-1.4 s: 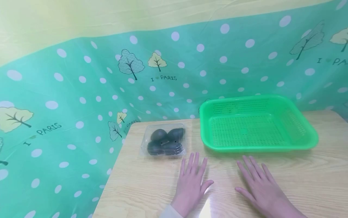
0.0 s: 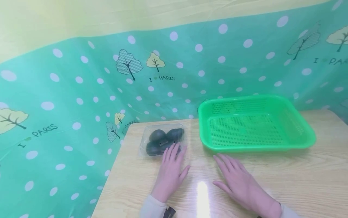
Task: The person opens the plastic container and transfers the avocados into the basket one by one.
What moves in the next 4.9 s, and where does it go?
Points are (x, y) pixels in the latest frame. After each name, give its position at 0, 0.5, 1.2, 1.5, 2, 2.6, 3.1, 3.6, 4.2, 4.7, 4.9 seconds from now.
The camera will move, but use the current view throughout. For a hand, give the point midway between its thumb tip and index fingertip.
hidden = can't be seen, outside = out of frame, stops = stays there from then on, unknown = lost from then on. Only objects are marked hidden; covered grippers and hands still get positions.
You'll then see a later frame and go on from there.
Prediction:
left hand: (185, 157) (175, 153) (161, 146) (158, 144) (154, 144) (149, 149) (146, 150) (147, 153) stops
right hand: (213, 170) (207, 169) (195, 165) (191, 162) (183, 156) (176, 147) (172, 149) stops

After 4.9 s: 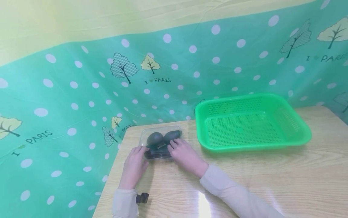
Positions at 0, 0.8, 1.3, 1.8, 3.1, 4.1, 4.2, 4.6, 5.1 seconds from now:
clear plastic clamshell container: (162, 142) (162, 142) (162, 142) (162, 142) (162, 141) (161, 138) (160, 138) (160, 137) (158, 134)
left hand: (144, 156) (144, 155) (143, 154) (144, 155) (141, 152) (141, 146) (140, 146) (139, 140) (136, 135)
right hand: (169, 152) (171, 148) (170, 147) (170, 148) (170, 147) (169, 143) (169, 141) (167, 135) (165, 133)

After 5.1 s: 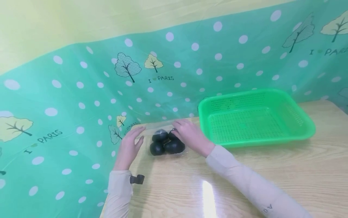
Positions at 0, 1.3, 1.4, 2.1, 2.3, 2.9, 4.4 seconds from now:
clear plastic clamshell container: (163, 131) (162, 126) (162, 126) (163, 125) stops
left hand: (141, 133) (140, 121) (140, 120) (138, 114) (137, 113) (134, 109) (142, 131)
right hand: (169, 130) (172, 113) (172, 111) (175, 108) (175, 107) (178, 102) (176, 125)

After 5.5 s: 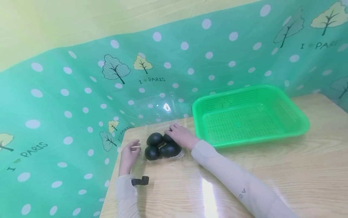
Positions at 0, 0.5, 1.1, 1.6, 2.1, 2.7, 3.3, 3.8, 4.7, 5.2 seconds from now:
dark avocado: (170, 137) (169, 137) (168, 137) (167, 136) (166, 133) (170, 128) (178, 121) (184, 118) (198, 114) (202, 117)
right hand: (167, 136) (167, 136) (167, 137) (165, 134) (163, 134) (167, 128) (176, 121) (183, 117) (197, 112) (203, 115)

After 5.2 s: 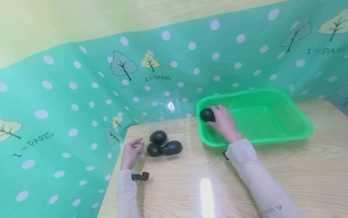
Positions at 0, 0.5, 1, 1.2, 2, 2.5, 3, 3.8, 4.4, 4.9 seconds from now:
dark avocado: (208, 115) (211, 120) (212, 125) (212, 125) (211, 126) (213, 125) stops
right hand: (207, 115) (211, 120) (212, 124) (212, 125) (208, 121) (199, 117) (186, 119) (173, 129) (168, 142) (166, 146)

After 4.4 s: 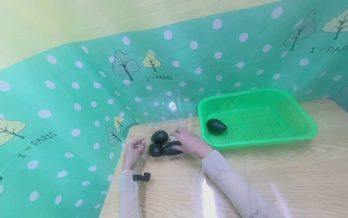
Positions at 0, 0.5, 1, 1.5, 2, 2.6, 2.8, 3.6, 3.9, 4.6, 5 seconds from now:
dark avocado: (173, 148) (172, 148) (171, 149) (170, 149) (169, 147) (170, 143) (173, 141) (186, 132) (190, 128) (200, 124) (205, 124)
right hand: (169, 142) (168, 146) (166, 151) (166, 152) (166, 148) (167, 143) (170, 142) (184, 133) (187, 129) (197, 126) (202, 125)

